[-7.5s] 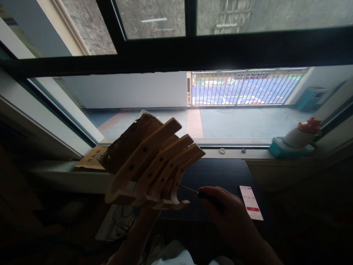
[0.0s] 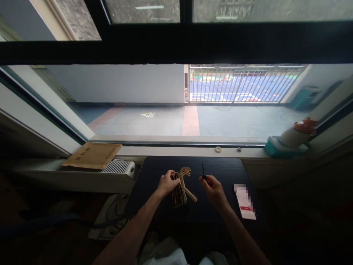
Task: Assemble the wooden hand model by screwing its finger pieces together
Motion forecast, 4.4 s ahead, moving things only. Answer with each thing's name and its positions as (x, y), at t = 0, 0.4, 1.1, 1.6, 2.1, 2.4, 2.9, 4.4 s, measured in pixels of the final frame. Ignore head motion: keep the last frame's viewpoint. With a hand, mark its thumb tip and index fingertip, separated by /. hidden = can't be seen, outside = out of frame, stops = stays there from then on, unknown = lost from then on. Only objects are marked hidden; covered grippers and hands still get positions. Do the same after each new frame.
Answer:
wooden hand model with curved fingers: (181, 188) (182, 193) (184, 198) (181, 198) (176, 202) (177, 203) (178, 206) (183, 206)
black-handled screwdriver: (204, 174) (188, 176) (186, 179) (198, 165) (195, 197) (187, 199) (185, 200) (191, 203)
left hand: (178, 180)/(176, 175) (179, 184)/(178, 178) (181, 188)/(180, 183) (176, 191)/(173, 179) (163, 193)/(165, 190) (163, 195)/(164, 187) (165, 198)/(166, 188) (177, 202)/(173, 189)
right hand: (201, 179)/(201, 184) (184, 174)/(182, 175) (184, 175)/(184, 176) (192, 168)/(191, 169) (198, 205)/(192, 198) (188, 202)/(183, 194) (186, 202)/(183, 205) (189, 204)/(186, 201)

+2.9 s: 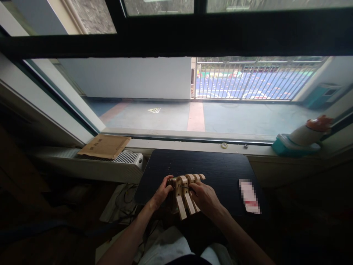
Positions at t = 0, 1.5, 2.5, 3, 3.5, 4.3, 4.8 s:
left hand: (173, 186)/(174, 178) (184, 191)/(180, 179) stops
right hand: (193, 190)/(190, 193) (196, 193)/(193, 190) (199, 194)/(191, 190) (196, 195)/(192, 193) (196, 195)/(191, 195) (196, 194)/(192, 190) (199, 199)/(191, 195)

